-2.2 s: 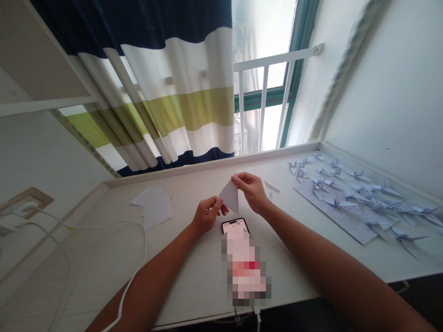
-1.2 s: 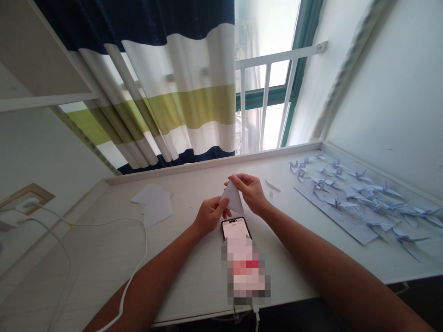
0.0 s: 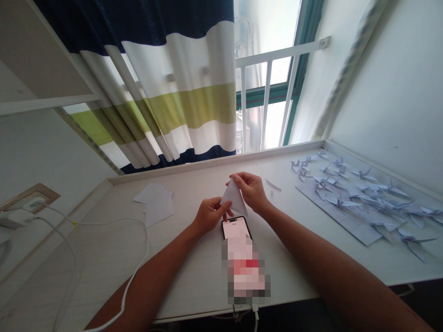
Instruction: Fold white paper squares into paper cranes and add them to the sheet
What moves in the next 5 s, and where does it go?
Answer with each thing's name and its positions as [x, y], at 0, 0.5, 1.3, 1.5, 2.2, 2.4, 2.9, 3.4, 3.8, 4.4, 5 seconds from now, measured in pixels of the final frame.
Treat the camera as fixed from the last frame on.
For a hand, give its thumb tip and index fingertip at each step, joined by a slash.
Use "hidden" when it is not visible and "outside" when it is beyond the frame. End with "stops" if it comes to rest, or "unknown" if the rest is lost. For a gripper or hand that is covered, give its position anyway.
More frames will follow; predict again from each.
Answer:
left hand: [232, 202]/[229, 212] [228, 198]/[231, 208] [226, 194]/[232, 206] [226, 195]/[232, 207] [227, 196]/[232, 205] [228, 198]/[230, 208] [228, 198]/[227, 211] [233, 201]/[234, 209] [232, 200]/[232, 205] [230, 196]/[231, 199] [232, 197]/[233, 203]
right hand: [232, 174]/[230, 179] [226, 181]/[229, 190] [226, 180]/[232, 190] [225, 180]/[231, 190] [226, 180]/[228, 191] [228, 178]/[228, 183] [230, 176]/[227, 182] [231, 174]/[229, 179] [229, 175]/[227, 182] [227, 178]/[226, 183] [228, 179]/[229, 189]

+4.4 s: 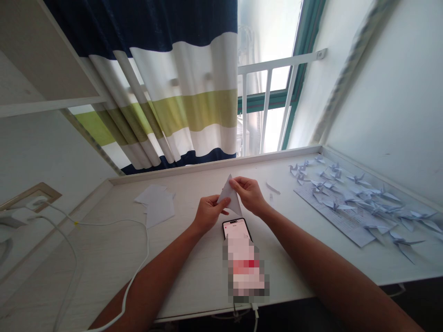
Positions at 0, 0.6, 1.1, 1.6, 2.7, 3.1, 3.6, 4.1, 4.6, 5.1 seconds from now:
white paper square: [230, 196] [231, 197] [229, 199] [224, 198] [218, 193] [217, 193] [212, 190] [216, 192] [230, 203] [232, 206]
left hand: [231, 198]/[232, 201] [233, 199]/[233, 205] [230, 204]/[231, 210] [224, 200]/[226, 205] [219, 195]/[221, 199] [218, 195]/[221, 199] [211, 191]/[214, 196] [216, 193]/[218, 196] [229, 205]/[229, 209] [227, 202]/[230, 210]
right hand: [229, 180]/[228, 186] [230, 182]/[230, 191] [227, 189]/[233, 202] [225, 193]/[229, 204] [223, 198]/[225, 207] [222, 197]/[223, 206] [219, 200]/[221, 209] [226, 192]/[227, 200] [233, 186]/[231, 190] [233, 186]/[233, 190]

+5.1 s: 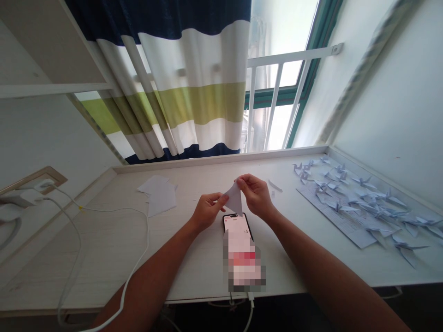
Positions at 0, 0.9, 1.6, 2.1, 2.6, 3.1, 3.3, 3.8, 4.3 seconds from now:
white paper square: [234, 199] [224, 186] [221, 184] [229, 190] [227, 187] [226, 187] [227, 188] [230, 196] [231, 195]
left hand: [230, 196]/[232, 203] [221, 187]/[221, 194] [212, 185]/[220, 188] [215, 188]/[215, 197] [224, 191]/[224, 190] [218, 186]/[220, 188] [218, 187]/[220, 185] [215, 191]/[221, 192] [224, 191]/[224, 184]
right hand: [237, 180]/[236, 184] [219, 200]/[221, 180] [224, 195]/[221, 179] [232, 183]/[232, 189] [233, 182]/[232, 185] [236, 182]/[234, 187] [237, 183]/[233, 183] [242, 183]/[241, 189] [230, 194]/[228, 196]

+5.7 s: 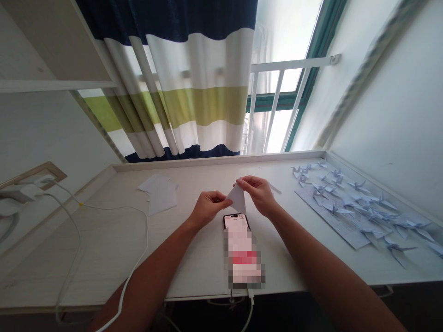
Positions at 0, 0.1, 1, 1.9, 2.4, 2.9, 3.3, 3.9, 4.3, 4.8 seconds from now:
white paper square: [237, 198] [237, 199] [237, 195] [234, 194] [231, 194] [230, 191] [232, 190] [229, 187] [226, 184] [226, 188]
left hand: [233, 202]/[229, 203] [233, 201]/[230, 202] [232, 198]/[228, 200] [228, 193]/[228, 199] [226, 191]/[227, 195] [225, 188]/[227, 196] [229, 192]/[229, 198] [226, 189]/[226, 197] [223, 187]/[223, 193] [223, 187]/[225, 193]
right hand: [238, 181]/[237, 182] [239, 181]/[237, 182] [239, 180]/[238, 186] [236, 182]/[235, 190] [234, 186]/[237, 198] [234, 185]/[236, 198] [235, 184]/[238, 196] [233, 186]/[236, 197] [232, 189]/[235, 201] [234, 185]/[238, 198]

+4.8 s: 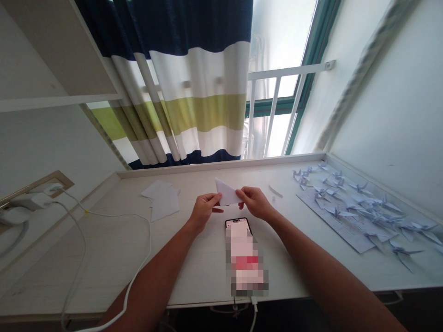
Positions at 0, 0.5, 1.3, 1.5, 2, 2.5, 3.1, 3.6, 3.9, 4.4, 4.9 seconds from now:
white paper square: [226, 193] [231, 196] [233, 197] [235, 200] [236, 199] [235, 199] [240, 201] [242, 204] [238, 203] [231, 196] [232, 194]
left hand: [224, 192]/[226, 198] [228, 196]/[230, 206] [229, 200]/[229, 213] [221, 190]/[227, 202] [232, 200]/[232, 206] [230, 196]/[230, 204] [234, 199]/[233, 209] [235, 202]/[234, 211] [233, 200]/[232, 209] [226, 194]/[227, 202] [226, 195]/[225, 205]
right hand: [235, 190]/[239, 202] [237, 188]/[242, 200] [236, 191]/[234, 193] [236, 190]/[235, 194] [237, 187]/[236, 194] [232, 195]/[231, 201] [242, 181]/[245, 196] [247, 178]/[248, 193] [241, 182]/[245, 198] [234, 189]/[237, 202] [230, 198]/[229, 207]

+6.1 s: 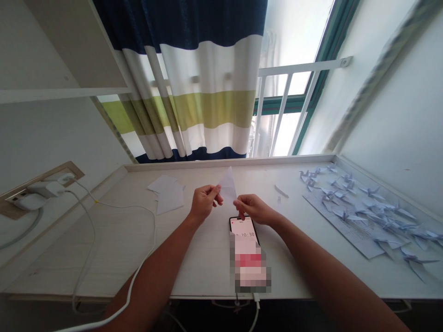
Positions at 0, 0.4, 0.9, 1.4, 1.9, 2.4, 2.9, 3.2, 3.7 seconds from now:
white paper square: [228, 187] [234, 195] [234, 192] [235, 191] [233, 198] [228, 199] [233, 185] [231, 185] [237, 183]
left hand: [221, 185]/[221, 196] [228, 190]/[226, 200] [228, 189]/[226, 200] [229, 190]/[228, 197] [232, 194]/[230, 203] [228, 198]/[230, 195] [224, 185]/[220, 188] [225, 186]/[220, 191] [232, 192]/[222, 193]
right hand: [232, 201]/[239, 212] [238, 192]/[239, 203] [237, 192]/[242, 206] [245, 184]/[234, 192] [233, 197]/[225, 190] [232, 196]/[230, 193] [247, 183]/[249, 175] [241, 185]/[238, 180] [247, 182]/[250, 174]

